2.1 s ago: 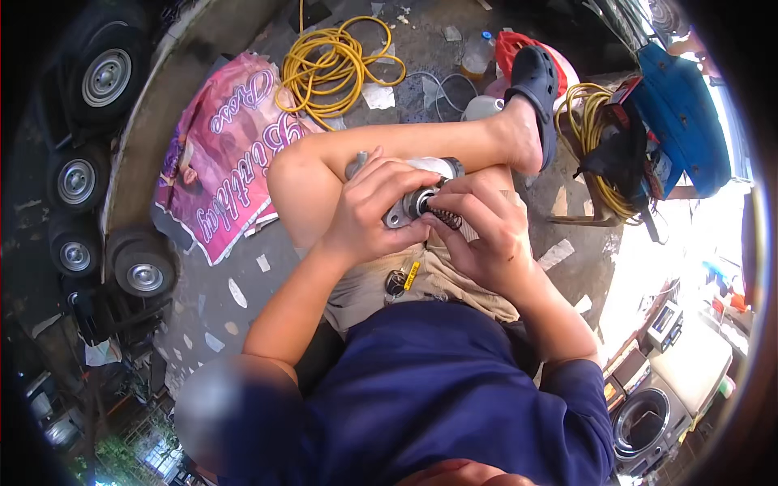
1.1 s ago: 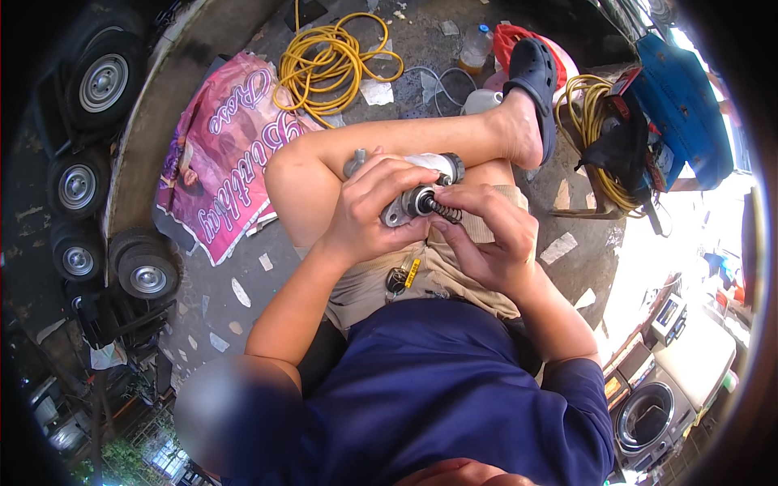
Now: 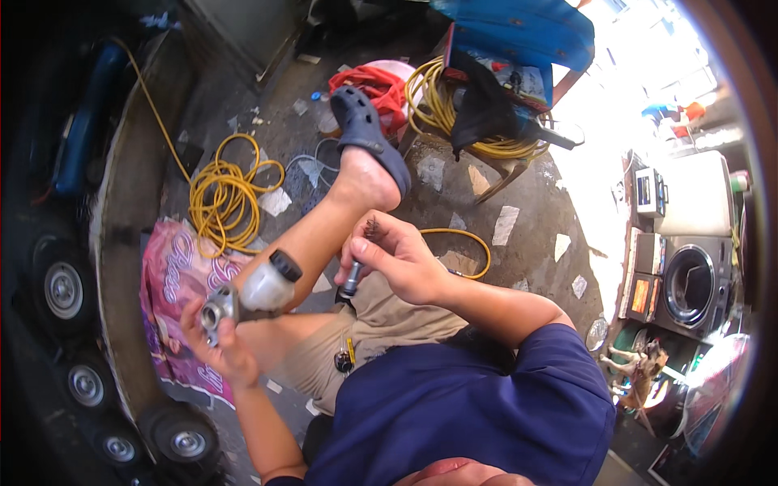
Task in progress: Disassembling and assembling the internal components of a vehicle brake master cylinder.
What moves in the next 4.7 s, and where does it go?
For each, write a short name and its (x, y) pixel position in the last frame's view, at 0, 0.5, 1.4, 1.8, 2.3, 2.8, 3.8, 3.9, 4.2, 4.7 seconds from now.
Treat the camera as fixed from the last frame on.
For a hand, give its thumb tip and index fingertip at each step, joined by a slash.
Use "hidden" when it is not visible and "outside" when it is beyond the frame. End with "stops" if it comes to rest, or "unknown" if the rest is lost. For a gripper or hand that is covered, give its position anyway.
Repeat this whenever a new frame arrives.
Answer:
brake master cylinder with white reservoir: (243, 301) (313, 372) (308, 367) (308, 358) (308, 353) (304, 351) (301, 358) (301, 357) (301, 357) (306, 350)
black cloth: (483, 107) (483, 107) (483, 107) (484, 102) (500, 101) (516, 92) (547, 87) stops
left hand: (232, 318)/(206, 298) (272, 335)/(275, 339) (269, 353)/(266, 366) (267, 342)/(267, 354) (268, 340)/(271, 349) (266, 340)/(266, 350) (260, 345)/(261, 355) (259, 344)/(261, 355) (257, 344)/(258, 354) (262, 336)/(261, 345)
right hand: (355, 243)/(356, 252) (466, 123)/(472, 117) (493, 58)/(500, 57) (494, 70)/(505, 68) (510, 71)/(519, 62) (494, 95)/(497, 85) (490, 63)/(493, 61) (487, 62)/(488, 61) (516, 83)/(509, 79) (499, 80)/(509, 74)

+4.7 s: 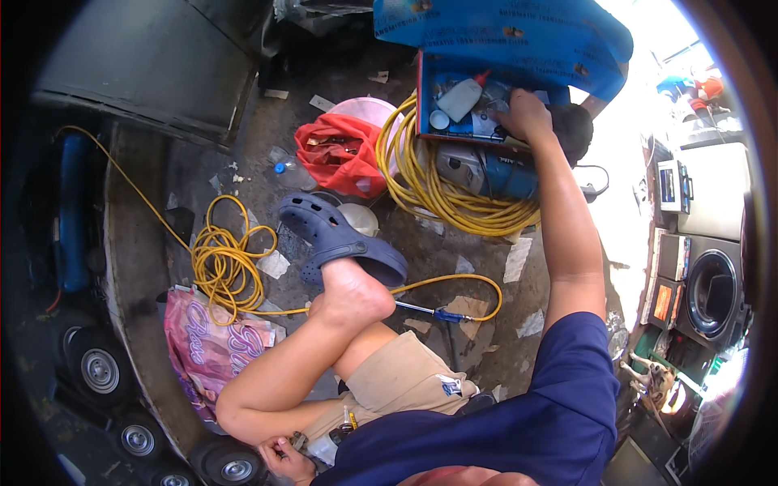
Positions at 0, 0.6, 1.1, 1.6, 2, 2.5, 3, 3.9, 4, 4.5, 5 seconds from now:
metal piston with spring: hidden hidden (384, 375) (348, 419) (357, 419) (367, 409) (382, 397) (372, 385) (369, 388) (381, 373) (378, 377)
clear plastic bag of seals and washers: (491, 112) (529, 130) (322, 390) (291, 434) (306, 433) (312, 425) (313, 425) (325, 401) stops
left hand: (278, 437)/(280, 440) (280, 422)/(270, 422) (323, 405)/(308, 373) (312, 435)/(292, 407) (317, 428)/(306, 405) (309, 407)/(318, 398) (319, 409)/(319, 396) (331, 391)/(334, 381) (330, 392)/(334, 384) (328, 381)/(333, 374) (340, 392)/(329, 374)
right hand: (500, 113)/(513, 100) (539, 137)/(547, 141) (350, 382)/(340, 354) (322, 426)/(322, 408) (327, 422)/(330, 410) (339, 412)/(344, 404) (349, 399)/(351, 387) (344, 394)/(347, 381) (342, 398)/(344, 384) (356, 378)/(361, 369) (351, 382)/(356, 375)

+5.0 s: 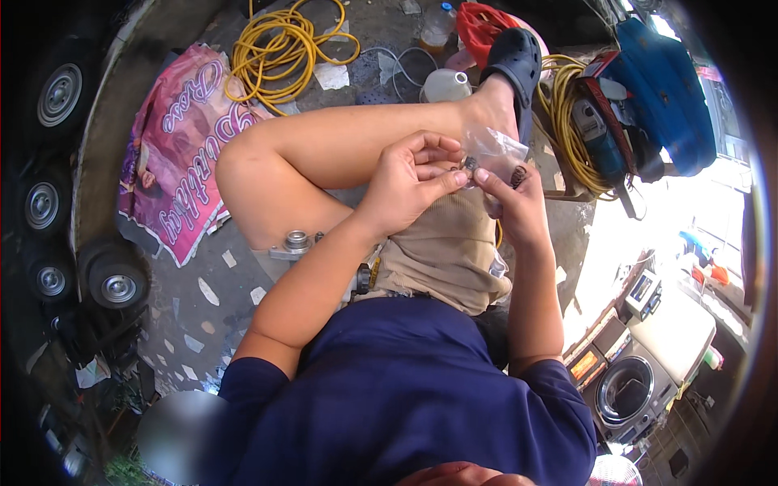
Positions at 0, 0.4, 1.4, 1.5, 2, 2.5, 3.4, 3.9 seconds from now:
metal piston with spring: (517, 179) (511, 184) (509, 178) (508, 177) (506, 174) (507, 177) (517, 158) (505, 158)
clear plastic bag of seals and washers: (491, 158) (487, 167) (473, 169) (469, 168) (465, 171) (465, 166) (453, 154) (449, 151)
left hand: (461, 172)/(458, 146) (458, 173)/(462, 155) (454, 173)/(454, 148) (452, 171)/(451, 146) (450, 171)/(450, 151) (445, 163)/(445, 153) (435, 151)/(436, 144) (435, 151)/(436, 141)
right hand: (479, 169)/(478, 169) (475, 181)/(476, 183) (474, 168)/(473, 158) (470, 166)/(472, 155) (467, 163)/(469, 154) (463, 176)/(470, 153) (563, 151)/(536, 143) (502, 164)/(500, 139)

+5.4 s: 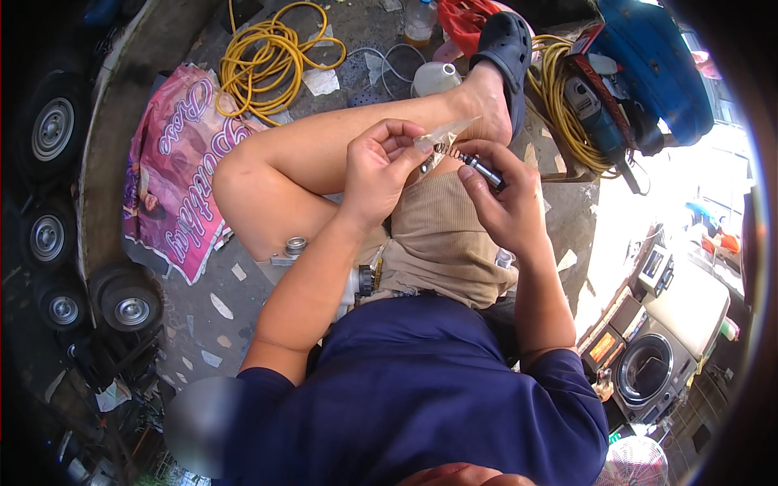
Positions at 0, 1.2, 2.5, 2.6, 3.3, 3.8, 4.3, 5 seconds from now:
metal piston with spring: (480, 169) (504, 144) (478, 176) (473, 176) (497, 167) (478, 170) (477, 174) (515, 165)
clear plastic bag of seals and washers: (439, 143) (449, 139) (458, 133) (457, 136) (452, 146) (453, 142) (455, 149) (464, 149)
left hand: (428, 145)/(420, 131) (433, 153)/(431, 122) (436, 159)/(436, 143) (435, 161)/(439, 144) (436, 166)/(444, 142) (442, 176)/(445, 149) (444, 178)/(448, 157) (440, 168)/(423, 142)
right hand: (466, 171)/(466, 152) (479, 146)/(479, 138) (463, 176)/(463, 152) (461, 179)/(459, 155) (481, 169)/(493, 149) (483, 179)/(486, 162) (479, 183)/(481, 167) (479, 157)/(505, 162)

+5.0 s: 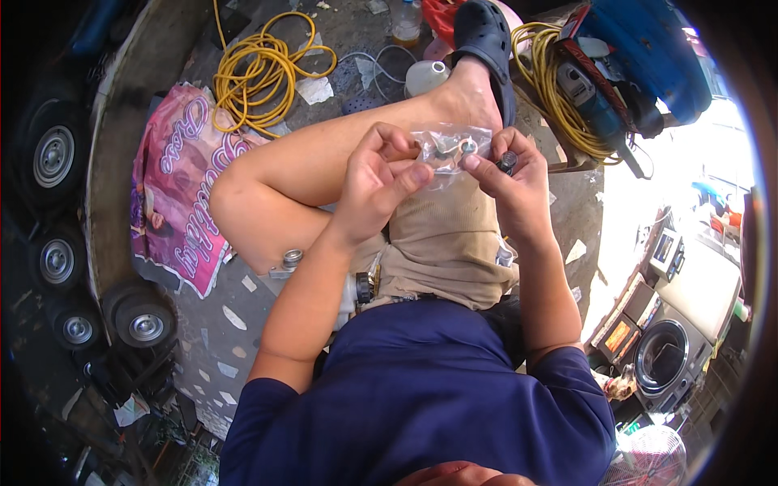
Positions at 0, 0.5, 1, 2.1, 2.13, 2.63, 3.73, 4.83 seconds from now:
metal piston with spring: (506, 162) (491, 169) (487, 169) (483, 169) (483, 169) (482, 170) hidden (446, 155)
clear plastic bag of seals and washers: (451, 149) (438, 153) (437, 153) (432, 160) (431, 160) (431, 160) (617, 60) hidden
left hand: (428, 171)/(409, 146) (411, 156)/(388, 131) (419, 164)/(396, 132) (418, 154)/(413, 135) (418, 155)/(414, 136) (418, 158)/(417, 138) (408, 144)/(406, 121) (509, 407)/(565, 401)
right hand: (467, 156)/(496, 159) (457, 162)/(484, 159) (457, 165)/(482, 159) (452, 166)/(473, 152) (452, 166)/(472, 152) (449, 168)/(459, 146) (622, 77)/(621, 82) (442, 168)/(439, 148)

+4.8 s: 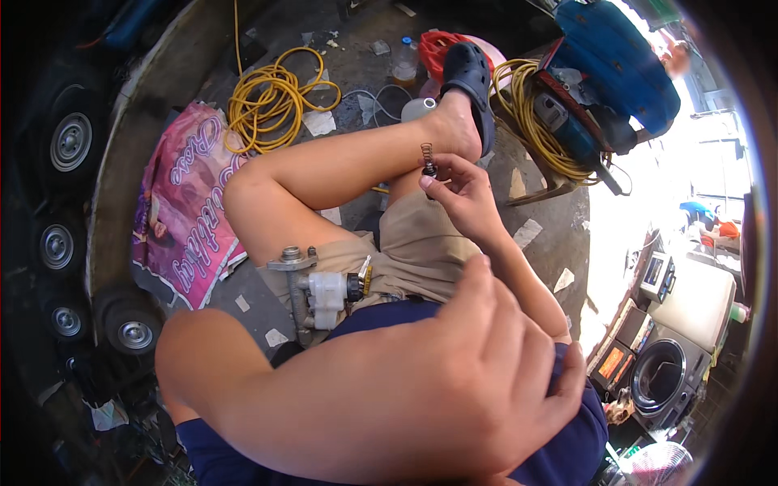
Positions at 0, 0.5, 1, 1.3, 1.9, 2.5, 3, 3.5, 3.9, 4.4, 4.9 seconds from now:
brake master cylinder with white reservoir: (311, 292) (311, 292) (316, 288) (293, 276) (329, 318) (339, 320) (343, 317) stops
metal piston with spring: (429, 168) (411, 187) (385, 212) (390, 223) (330, 281) (386, 223) (393, 223) (400, 221) (380, 241) (355, 274) (350, 278)
left hand: (485, 343)/(538, 329) (303, 294)/(265, 276) (316, 282)/(291, 271) (264, 273)/(272, 244) (324, 330)/(320, 290) (332, 334)/(327, 292) (336, 332)/(330, 289) (337, 328)/(331, 286) (335, 325)/(328, 287) (339, 323)/(331, 282) (340, 321)/(331, 282)
right hand: (426, 178)/(423, 163) (408, 194)/(405, 179) (392, 206)/(384, 183) (398, 223)/(397, 167) (343, 281)/(332, 201) (404, 187)/(375, 180) (403, 191)/(371, 188) (407, 190)/(373, 183) (393, 221)/(384, 177) (367, 269)/(361, 218) (356, 278)/(347, 235)

